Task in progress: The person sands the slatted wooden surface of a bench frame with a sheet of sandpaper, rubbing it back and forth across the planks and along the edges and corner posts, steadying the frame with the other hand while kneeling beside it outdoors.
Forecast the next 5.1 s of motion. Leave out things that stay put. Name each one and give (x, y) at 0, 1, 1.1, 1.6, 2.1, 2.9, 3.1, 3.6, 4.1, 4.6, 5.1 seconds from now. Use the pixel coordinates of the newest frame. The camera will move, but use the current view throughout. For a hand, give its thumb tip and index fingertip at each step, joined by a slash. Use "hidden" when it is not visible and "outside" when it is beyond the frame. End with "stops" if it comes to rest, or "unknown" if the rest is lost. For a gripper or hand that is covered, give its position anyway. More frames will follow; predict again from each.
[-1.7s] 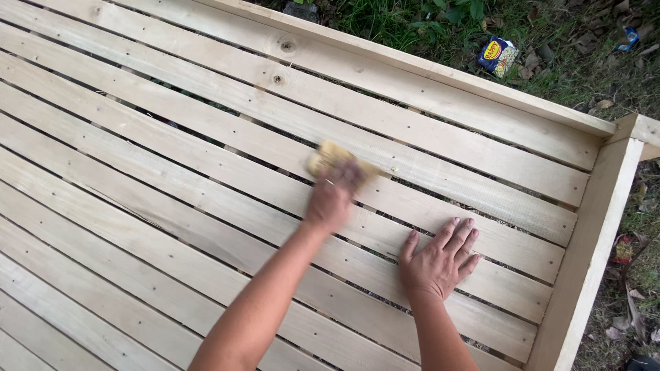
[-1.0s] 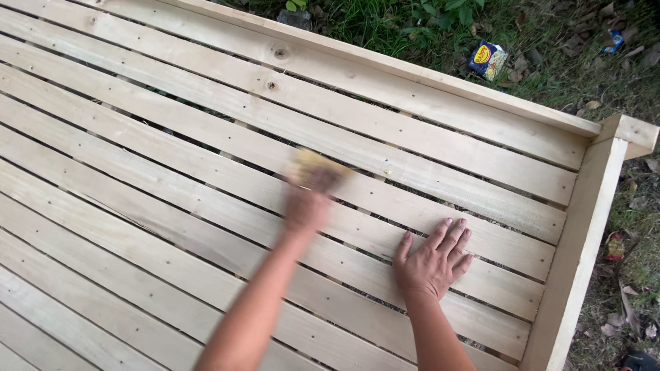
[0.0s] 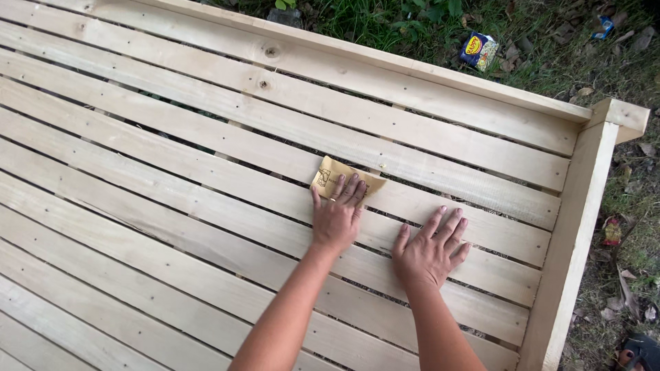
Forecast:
tan sandpaper sheet: (345, 182) (215, 131) (252, 140) (246, 142) (223, 147) (336, 183) (243, 157) (382, 190) (386, 187) (409, 199) (325, 176)
left hand: (361, 202)/(366, 180) (245, 129)/(231, 110) (280, 139)/(265, 118) (273, 143)/(261, 121) (250, 147)/(238, 129) (350, 204)/(349, 181) (268, 171)/(264, 184) (389, 220)/(377, 183) (327, 202)/(309, 175) (317, 203)/(299, 179) (315, 206)/(298, 181)
right hand: (406, 228)/(447, 208) (406, 229)/(446, 208) (406, 227)/(446, 207) (404, 227)/(443, 207) (402, 228)/(441, 207) (402, 227)/(441, 207) (403, 227)/(442, 207) (405, 225)/(442, 205) (375, 232)/(400, 194) (403, 230)/(421, 192) (318, 209)/(337, 173)

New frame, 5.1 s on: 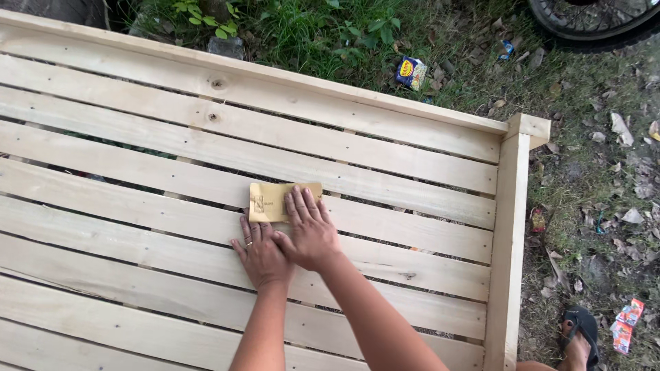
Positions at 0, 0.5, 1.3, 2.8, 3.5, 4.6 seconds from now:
tan sandpaper sheet: (285, 202) (337, 211) (318, 192) (355, 238) (321, 211) (419, 227)
right hand: (281, 236)/(297, 197) (323, 247)/(350, 206) (307, 228)/(325, 185) (347, 273)/(360, 227) (315, 239)/(328, 199) (400, 242)/(433, 225)

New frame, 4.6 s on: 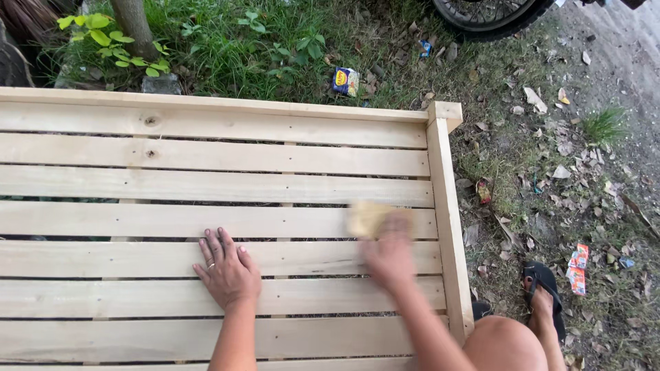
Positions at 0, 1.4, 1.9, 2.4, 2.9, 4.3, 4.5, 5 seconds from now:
tan sandpaper sheet: (379, 221) (396, 199) (324, 198) (400, 192) (327, 193) (402, 194) (324, 199) (405, 194)
left hand: (241, 249)/(220, 228) (249, 243)/(223, 225) (252, 242)/(231, 221) (254, 240)/(230, 221) (260, 238)/(236, 218) (262, 239)/(233, 222) stops
right hand: (364, 239)/(392, 216) (381, 215)/(410, 189) (312, 229)/(340, 191) (384, 213)/(409, 190) (335, 222)/(345, 188) (393, 215)/(409, 184) (324, 227)/(336, 194) (390, 217)/(397, 201)

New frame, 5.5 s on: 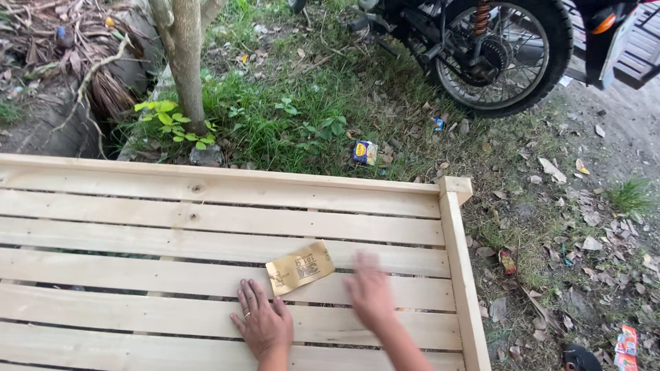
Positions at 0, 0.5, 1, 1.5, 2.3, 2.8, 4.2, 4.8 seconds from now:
tan sandpaper sheet: (300, 267) (285, 268) (264, 282) (240, 263) (187, 286) (351, 261) (287, 261) (315, 274)
left hand: (276, 298)/(250, 280) (314, 277)/(279, 248) (293, 285)/(285, 263) (264, 264)/(259, 242) (217, 275)/(202, 258) (362, 273)/(369, 249) (308, 273)/(306, 248) (330, 280)/(330, 256)
right hand: (347, 278)/(359, 251) (385, 293)/(399, 263) (380, 297)/(394, 267) (386, 295)/(413, 273) (388, 294)/(416, 273) (394, 293)/(415, 273) stops

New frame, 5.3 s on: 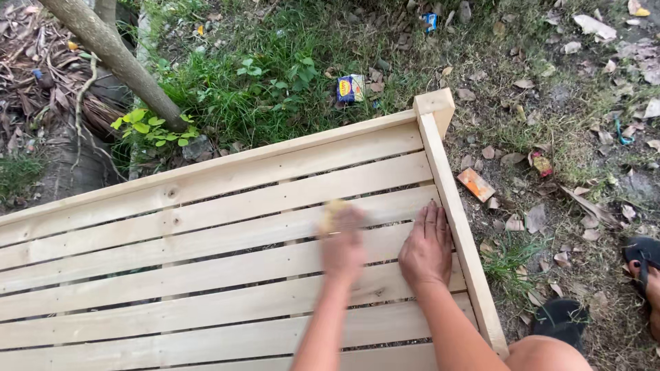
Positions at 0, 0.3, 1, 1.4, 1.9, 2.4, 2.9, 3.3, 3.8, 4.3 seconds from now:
tan sandpaper sheet: (340, 220) (246, 247) (192, 267) (335, 215) (178, 255) (205, 247) (241, 231) (246, 227) (244, 230) (223, 251)
left hand: (353, 236)/(357, 212) (266, 245)/(252, 227) (213, 260)/(195, 248) (356, 229)/(349, 207) (195, 244)/(177, 235) (219, 247)/(205, 230) (255, 238)/(250, 219) (262, 232)/(252, 216) (254, 231)/(244, 215) (241, 246)/(219, 233)
right hand: (413, 234)/(426, 208) (410, 236)/(423, 208) (416, 234)/(428, 207) (423, 231)/(437, 205) (353, 237)/(380, 209) (358, 233)/(386, 206) stops

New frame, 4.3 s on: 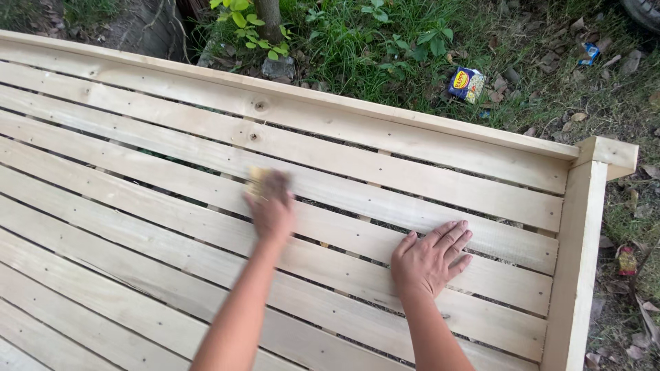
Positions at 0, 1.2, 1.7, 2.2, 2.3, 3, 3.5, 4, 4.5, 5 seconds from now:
tan sandpaper sheet: (267, 184) (380, 193) (282, 180) (260, 190) (309, 186) (350, 187) (328, 184) (342, 202) (349, 184) (362, 187)
left hand: (287, 189)/(272, 166) (387, 211)/(399, 190) (305, 189)/(295, 163) (282, 194)/(272, 174) (333, 194)/(325, 168) (297, 191)/(272, 171) (296, 206)/(277, 183) (309, 221)/(289, 197) (315, 205)/(296, 184) (282, 172)/(255, 157)
right hand: (414, 234)/(456, 222) (415, 235)/(456, 221) (412, 235)/(455, 221) (412, 235)/(454, 221) (413, 234)/(454, 220) (411, 232)/(450, 219) (332, 227)/(343, 188) (346, 238)/(357, 200) (344, 213)/(360, 181) (341, 212)/(369, 185)

